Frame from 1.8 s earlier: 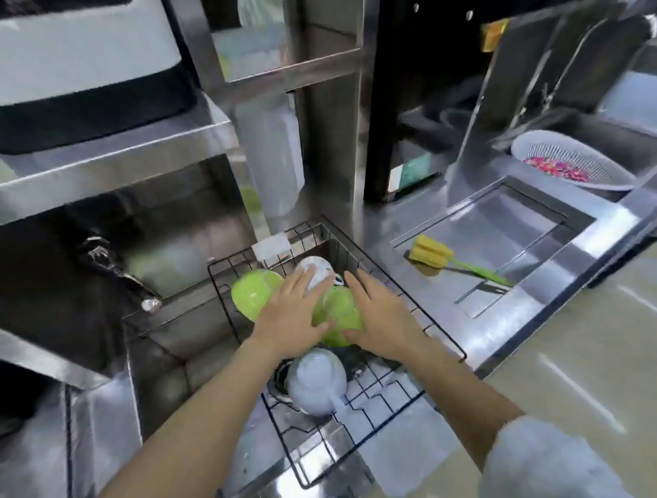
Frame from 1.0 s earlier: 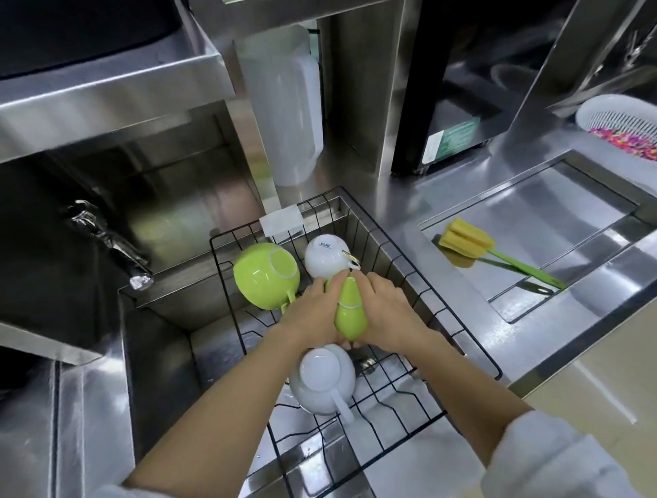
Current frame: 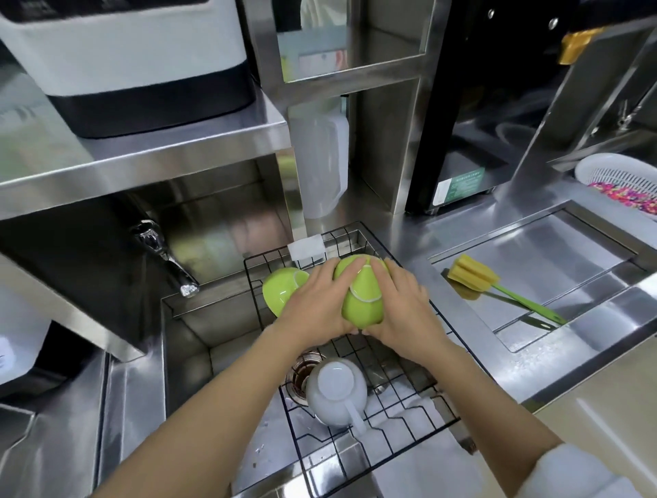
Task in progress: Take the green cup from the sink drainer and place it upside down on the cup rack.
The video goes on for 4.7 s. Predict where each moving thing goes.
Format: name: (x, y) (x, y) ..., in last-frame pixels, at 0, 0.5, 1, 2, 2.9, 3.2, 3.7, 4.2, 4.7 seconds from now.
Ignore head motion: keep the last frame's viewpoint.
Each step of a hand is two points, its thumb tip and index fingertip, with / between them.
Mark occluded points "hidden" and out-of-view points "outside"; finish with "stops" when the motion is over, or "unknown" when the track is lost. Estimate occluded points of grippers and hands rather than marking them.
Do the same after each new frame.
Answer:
green cup with handle: (361, 291) (278, 234) outside outside outside stops
green cup with handle: (284, 291) (284, 291) (284, 291) (284, 291) (284, 291) (284, 291) (289, 294) (298, 292) (293, 265)
left hand: (359, 329)/(362, 252) (271, 284)/(261, 204) outside outside outside outside (284, 288)/(262, 258) (312, 284)/(284, 260) (283, 241)/(275, 228)
right hand: (361, 325)/(371, 255) (272, 282)/(327, 189) outside outside outside (2, 380)/(66, 268) (278, 305)/(300, 279) (277, 322)/(300, 309) (274, 308)/(297, 254)

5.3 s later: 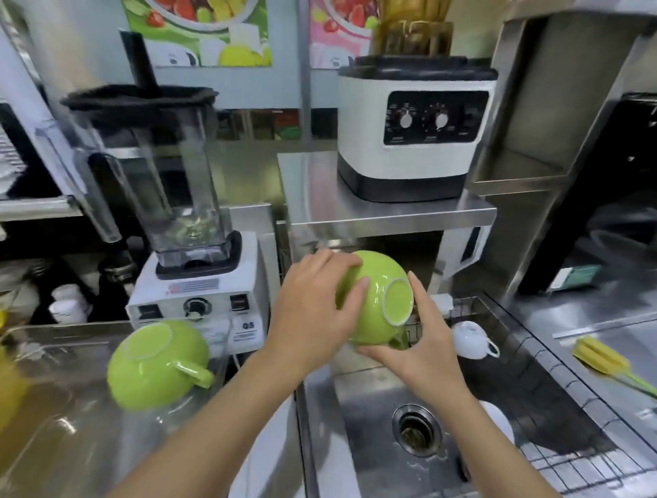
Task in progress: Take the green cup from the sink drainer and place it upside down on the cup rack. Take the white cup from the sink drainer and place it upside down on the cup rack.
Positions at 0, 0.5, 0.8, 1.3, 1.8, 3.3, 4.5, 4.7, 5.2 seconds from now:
green cup with handle: (374, 298) (94, 302) (3, 341) (32, 371) stops
plain white cup: (493, 426) (493, 426) (493, 426) (493, 426) (493, 426) (491, 426) (418, 302) (306, 288) outside
left hand: (367, 277)/(360, 264) outside/(39, 259) outside (6, 346)/(4, 345) (19, 335)/(6, 330) (519, 452)/(466, 385) (407, 325)/(400, 333) (296, 314)/(288, 324) outside
right hand: (351, 352)/(403, 269) (84, 382)/(145, 256) outside/(42, 289) outside/(44, 337) (22, 365)/(47, 296) (508, 450)/(468, 389) (397, 337)/(416, 266) (283, 339)/(310, 244) outside

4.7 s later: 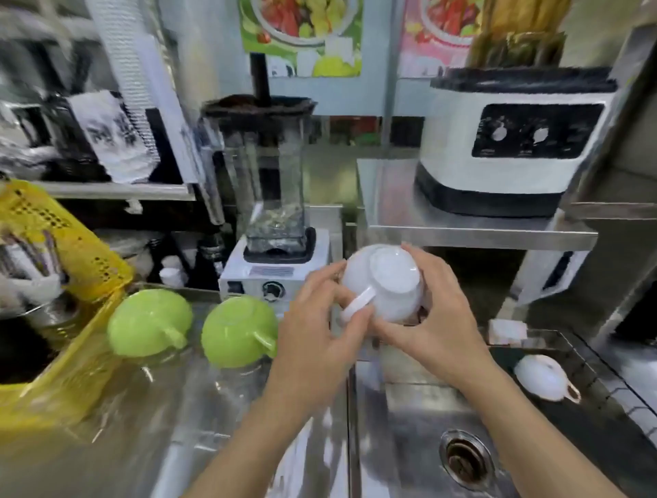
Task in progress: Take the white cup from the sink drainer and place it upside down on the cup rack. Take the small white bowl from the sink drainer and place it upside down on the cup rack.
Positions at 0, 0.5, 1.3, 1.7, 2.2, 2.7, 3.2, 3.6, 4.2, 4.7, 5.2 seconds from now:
plain white cup: (383, 282) (70, 313) (89, 370) (100, 372) (118, 372) stops
small white cup with logo and gold-trimmed handle: (542, 378) (542, 378) (542, 378) (542, 378) (542, 378) (542, 378) (542, 378) (534, 377) (528, 393) (528, 319) (320, 325)
left hand: (370, 305)/(360, 313) (62, 321)/(69, 340) (68, 380)/(46, 390) (78, 393)/(82, 365) (95, 410)/(99, 353) (144, 366)/(152, 293) (507, 354)/(495, 313) (537, 392)/(529, 339) (537, 420)/(530, 378) (565, 346)/(535, 282) (336, 374)/(313, 280)
right hand: (356, 325)/(390, 244) (71, 354)/(106, 271) (41, 415)/(128, 339) (46, 413)/(130, 329) (89, 417)/(139, 325) (165, 362)/(191, 288) (489, 338)/(507, 305) (533, 388)/(551, 358) (534, 409)/(541, 381) (526, 353)/(552, 297) (312, 388)/(324, 296)

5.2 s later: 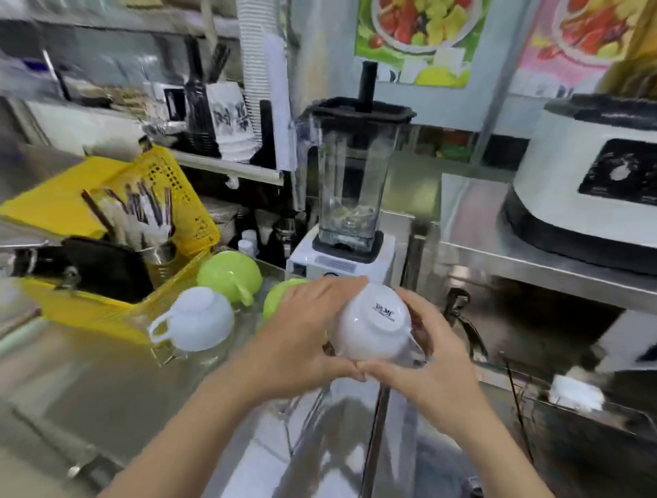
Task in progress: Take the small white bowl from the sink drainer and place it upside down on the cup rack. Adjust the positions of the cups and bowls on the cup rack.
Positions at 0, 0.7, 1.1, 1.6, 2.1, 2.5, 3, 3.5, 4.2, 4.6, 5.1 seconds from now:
green cup with handle: (285, 301) (285, 301) (285, 301) (285, 301) (301, 311) (301, 310) (299, 309) (281, 307) stops
small white cup with logo and gold-trimmed handle: (373, 323) (246, 354) (244, 353) (239, 355) stops
left hand: (380, 371)/(377, 280) (248, 396)/(255, 327) (246, 393)/(243, 330) (237, 341)/(246, 292) (293, 299)/(302, 273) (299, 300)/(304, 283) (290, 302)/(298, 291) (261, 313)/(273, 301) (229, 310)/(244, 301) (186, 276)/(195, 259) (178, 282)/(193, 281)
right hand: (354, 377)/(385, 297) (232, 391)/(246, 335) (229, 385)/(261, 327) (308, 332)/(315, 318) (304, 333)/(321, 313) (315, 328)/(327, 308) (329, 312)/(339, 310) (271, 367)/(285, 363) (275, 346)/(287, 334) (168, 322)/(204, 305) (154, 329)/(196, 301)

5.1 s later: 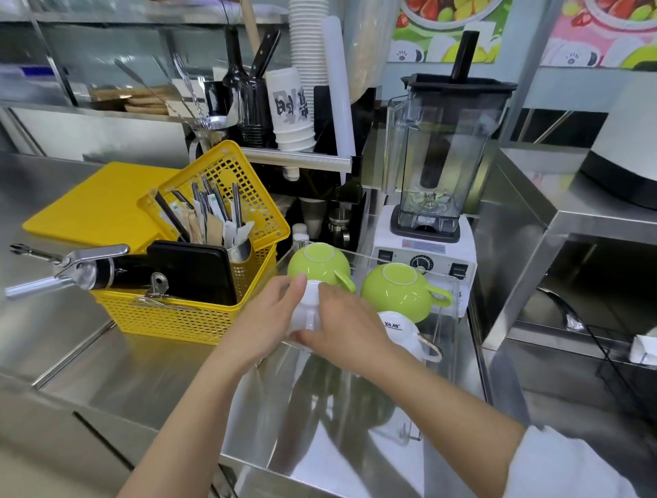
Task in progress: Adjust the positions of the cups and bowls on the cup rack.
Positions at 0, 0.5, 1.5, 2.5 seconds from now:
left hand: (303, 276)/(303, 274) (313, 302)/(312, 283) (310, 252)/(312, 234) (316, 261)/(311, 242)
right hand: (287, 326)/(315, 295) (323, 332)/(314, 292) (350, 289)/(363, 276) (361, 272)/(374, 278)

